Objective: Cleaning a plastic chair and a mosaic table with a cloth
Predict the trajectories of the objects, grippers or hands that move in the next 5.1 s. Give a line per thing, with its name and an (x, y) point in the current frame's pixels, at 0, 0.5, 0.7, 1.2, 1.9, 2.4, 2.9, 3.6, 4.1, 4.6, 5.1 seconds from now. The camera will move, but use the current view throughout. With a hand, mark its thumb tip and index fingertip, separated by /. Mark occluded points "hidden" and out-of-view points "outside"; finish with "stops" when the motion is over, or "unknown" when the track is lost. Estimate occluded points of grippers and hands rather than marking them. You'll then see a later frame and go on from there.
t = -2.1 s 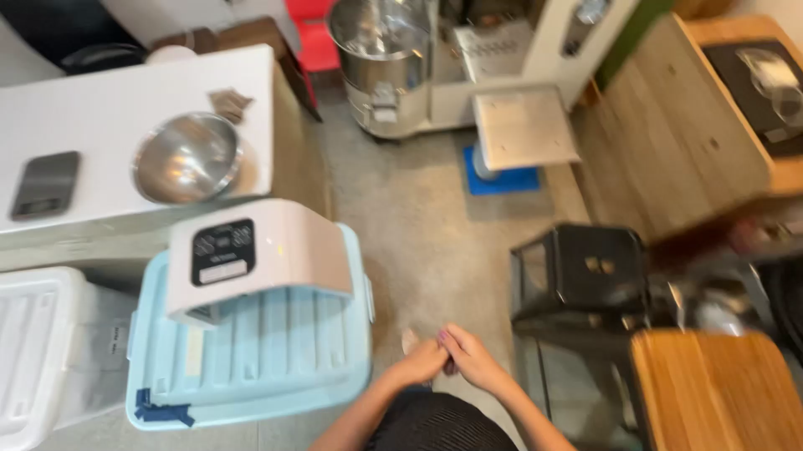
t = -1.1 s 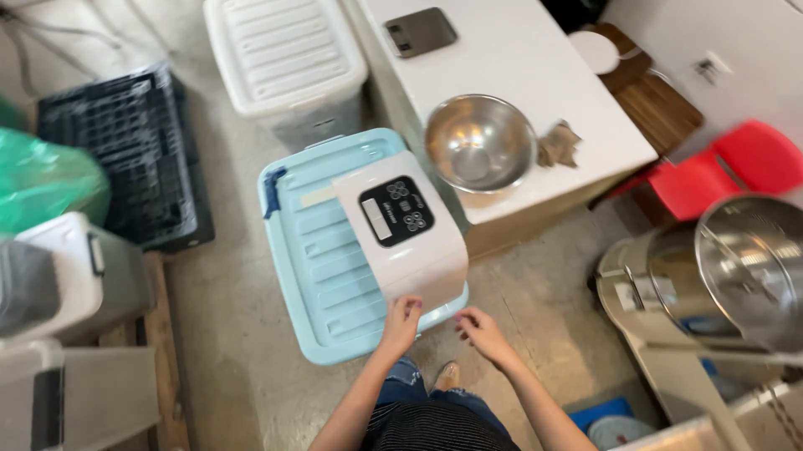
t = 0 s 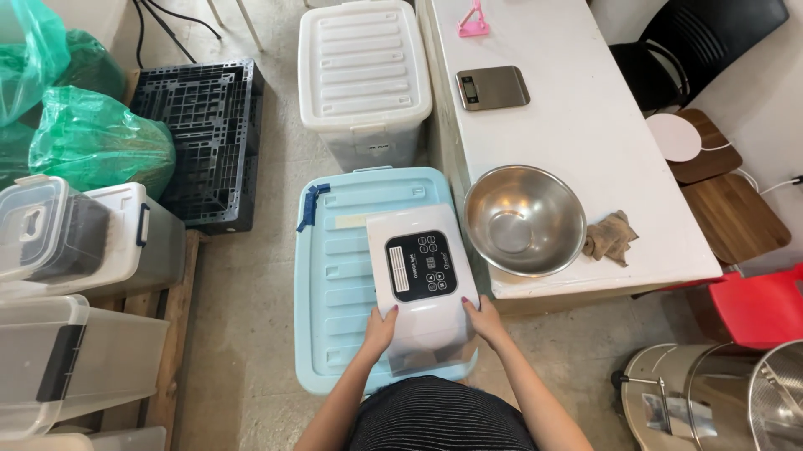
white appliance with black control panel: (423, 286) (424, 282) (422, 283) (423, 279) (436, 264) (436, 264) (422, 273) (413, 275) (406, 260) (405, 260) (412, 272)
brown cleaning cloth: (610, 238) (610, 238) (610, 238) (610, 238) (607, 219) (547, 306) (446, 270) (423, 219) (367, 283) (426, 298) (460, 336)
left hand: (397, 303)/(382, 304) (394, 299)/(382, 299) (390, 299)/(382, 300) (389, 305)/(370, 297) (463, 297)/(470, 296) (507, 298)/(499, 293) (377, 288)/(377, 297) (382, 301)/(383, 313) (350, 279)/(362, 294) (413, 320)/(414, 293) (389, 306)/(376, 303)
right hand: (460, 297)/(472, 299) (461, 294)/(468, 294) (466, 293)/(468, 293) (488, 304)/(484, 315) (588, 226)/(605, 218) (567, 301)/(558, 289) (444, 304)/(438, 281) (415, 238)/(418, 216) (367, 321)/(354, 296) (407, 339)/(408, 312) (439, 337)/(474, 329)

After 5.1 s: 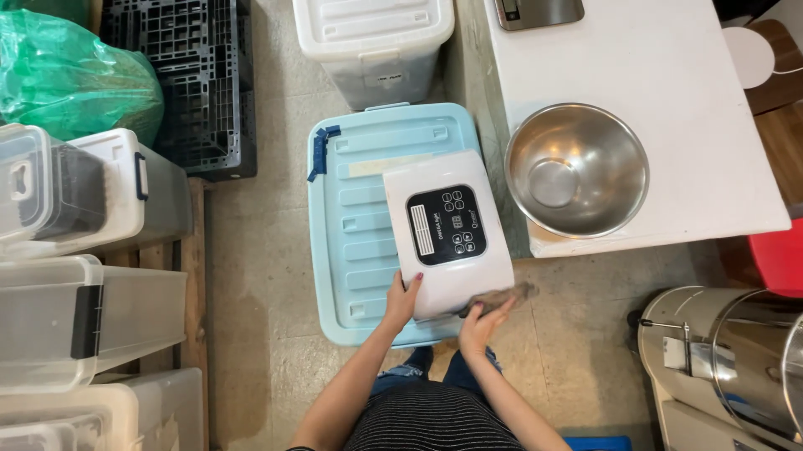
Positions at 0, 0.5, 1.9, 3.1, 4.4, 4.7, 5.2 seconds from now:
white appliance with black control panel: (448, 234) (446, 231) (425, 234) (418, 229) (422, 245) stops
brown cleaning cloth: (498, 299) (435, 310) hidden (472, 237) (688, 198) (682, 209) (682, 209)
left hand: (423, 272)/(407, 266) (418, 261)/(407, 255) (390, 260)/(369, 250) (418, 258)/(398, 239) (602, 320)/(603, 310) (591, 333)/(587, 325) (562, 353)/(559, 340)
right hand: (478, 302)/(516, 294) (447, 299)/(437, 292) (419, 148)/(426, 151) (478, 250)/(470, 229) (708, 221)/(731, 193) (649, 272)/(654, 250) (572, 345)/(560, 345)

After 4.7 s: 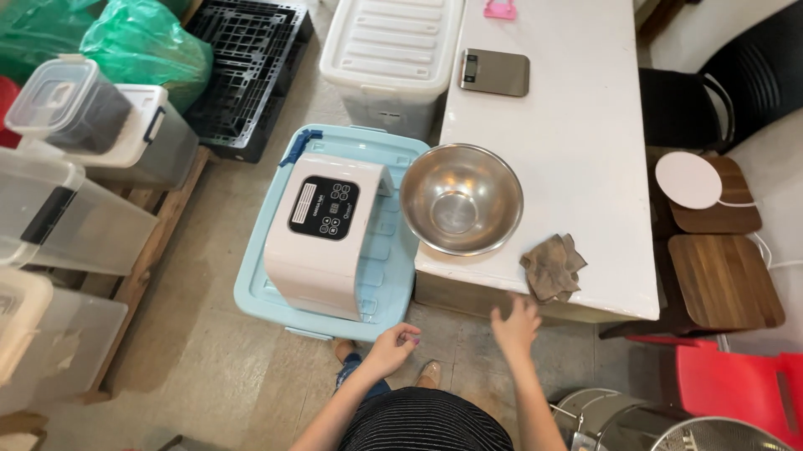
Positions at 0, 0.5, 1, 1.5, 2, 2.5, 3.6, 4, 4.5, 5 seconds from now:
left hand: (416, 340)/(420, 334) (376, 343)/(382, 333) (243, 381)/(249, 372) outside/(106, 449) (83, 423)/(93, 412) (26, 301)/(40, 296) (53, 276)/(71, 276) (54, 272)/(75, 271) (122, 296)/(137, 298) (292, 371)/(307, 367)
right hand: (496, 309)/(509, 293) (390, 340)/(380, 337) (265, 395)/(256, 390) (142, 450)/outside (56, 424)/(46, 425) (59, 299)/(37, 298) (71, 278)/(54, 270) (75, 281)/(59, 269) (126, 314)/(120, 296) (294, 377)/(300, 369)

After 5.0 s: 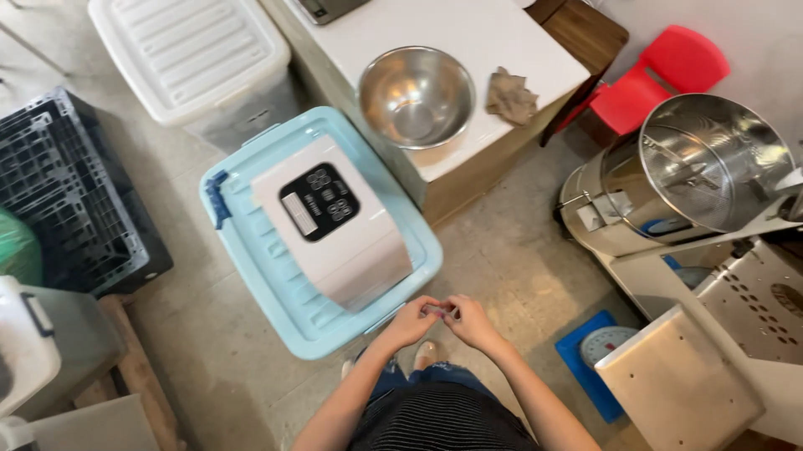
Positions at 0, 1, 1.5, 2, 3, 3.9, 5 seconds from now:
brown cleaning cloth: (511, 96) (505, 88) (487, 166) (466, 216) (351, 432) (78, 385) (115, 69)
stainless steel mixing bowl: (417, 96) (417, 96) (417, 96) (413, 94) (257, 363) (43, 265) outside
left hand: (436, 315)/(440, 305) (449, 125)/(440, 150) (490, 122)/(490, 123) (472, 178)/(448, 184) outside outside/(4, 376) outside/(87, 11)
right hand: (443, 316)/(440, 309) (513, 90)/(514, 67) (494, 120)/(474, 112) (458, 114)/(453, 116) (311, 358)/(310, 356) (72, 290)/(86, 283) (156, 16)/(172, 24)

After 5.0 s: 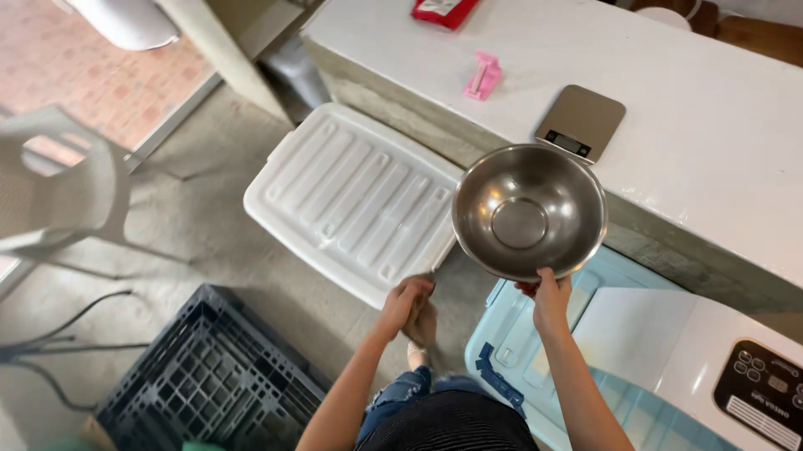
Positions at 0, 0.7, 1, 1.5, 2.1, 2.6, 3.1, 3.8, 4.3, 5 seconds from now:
brown cleaning cloth: (420, 313) (497, 153) (538, 123) (533, 144) (529, 128) (496, 186) (479, 203) (483, 205) (460, 183) (434, 164)
stainless steel mixing bowl: (528, 212) (556, 88) (599, 71) (594, 99) stops
left hand: (419, 282)/(432, 282) (514, 108)/(500, 128) (562, 77)/(541, 102) (554, 107)/(539, 126) (557, 82)/(544, 126) (511, 175)/(498, 153) (476, 200)/(484, 169) (474, 198)/(476, 191) (450, 182)/(454, 174) (436, 169)/(434, 159)
right hand: (541, 267)/(546, 265) (580, 155)/(589, 154) (583, 153)/(593, 136) (587, 160)/(593, 142) (581, 171)/(585, 155) (512, 183)/(507, 185) (492, 201)/(487, 204) (494, 205)/(491, 207) (474, 181)/(468, 164) (451, 145)/(441, 154)

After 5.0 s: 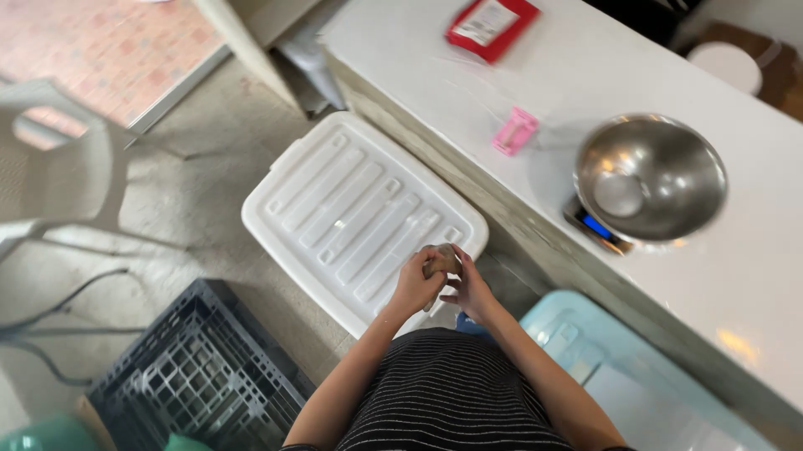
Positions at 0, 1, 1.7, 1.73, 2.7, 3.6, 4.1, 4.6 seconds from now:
brown cleaning cloth: (440, 264) (507, 267) (321, 295) (307, 305) (136, 293) outside outside outside
left hand: (442, 274)/(442, 259) (506, 266)/(513, 253) (328, 296)/(324, 283) (313, 306)/(309, 293) (133, 331)/(121, 328) (28, 233)/(39, 238) outside/(21, 239) (2, 232)/(18, 234)
right hand: (463, 251)/(451, 245) (522, 260)/(522, 255) (354, 258)/(333, 281) (342, 267)/(321, 290) (133, 260)/(135, 280) outside outside outside

